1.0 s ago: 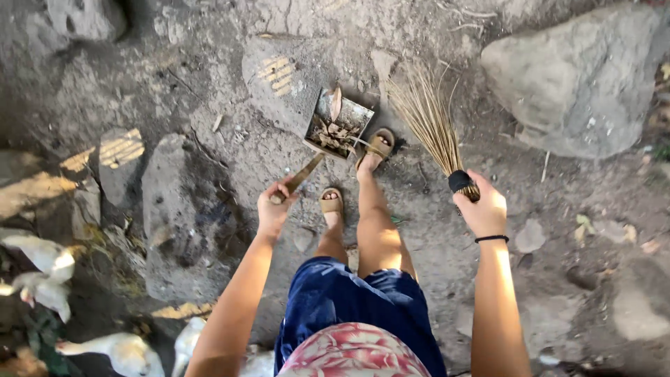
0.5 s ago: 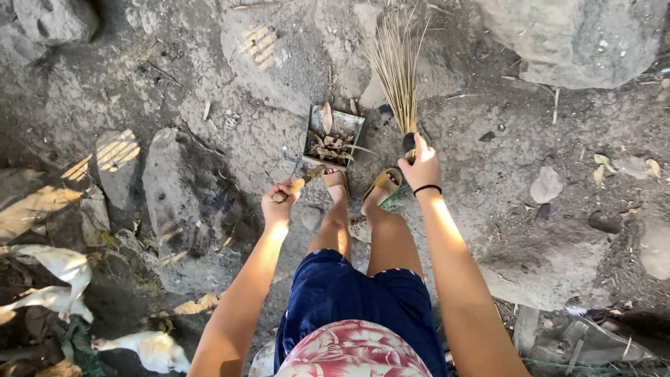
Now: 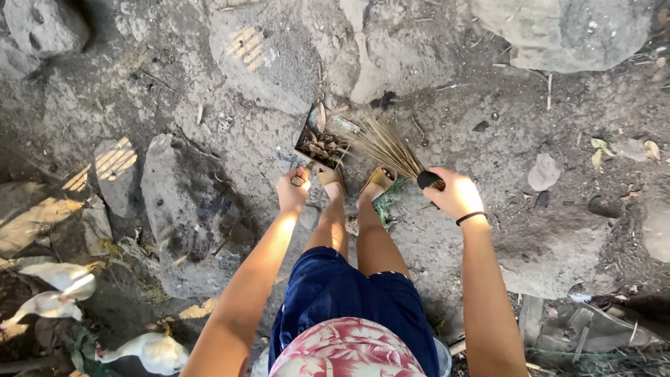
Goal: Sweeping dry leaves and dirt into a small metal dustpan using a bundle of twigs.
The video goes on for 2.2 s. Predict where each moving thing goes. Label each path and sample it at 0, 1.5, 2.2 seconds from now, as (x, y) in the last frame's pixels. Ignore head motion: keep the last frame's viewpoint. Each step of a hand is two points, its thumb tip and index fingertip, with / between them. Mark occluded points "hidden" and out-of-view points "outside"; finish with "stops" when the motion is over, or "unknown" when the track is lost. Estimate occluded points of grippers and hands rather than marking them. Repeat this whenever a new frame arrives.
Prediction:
small metal dustpan with wooden handle: (323, 139) (315, 139) (312, 148)
twig broom with black binding: (393, 152) (374, 143) (374, 156)
right hand: (428, 189)/(432, 168) (400, 191)/(407, 169) (404, 198)/(411, 183)

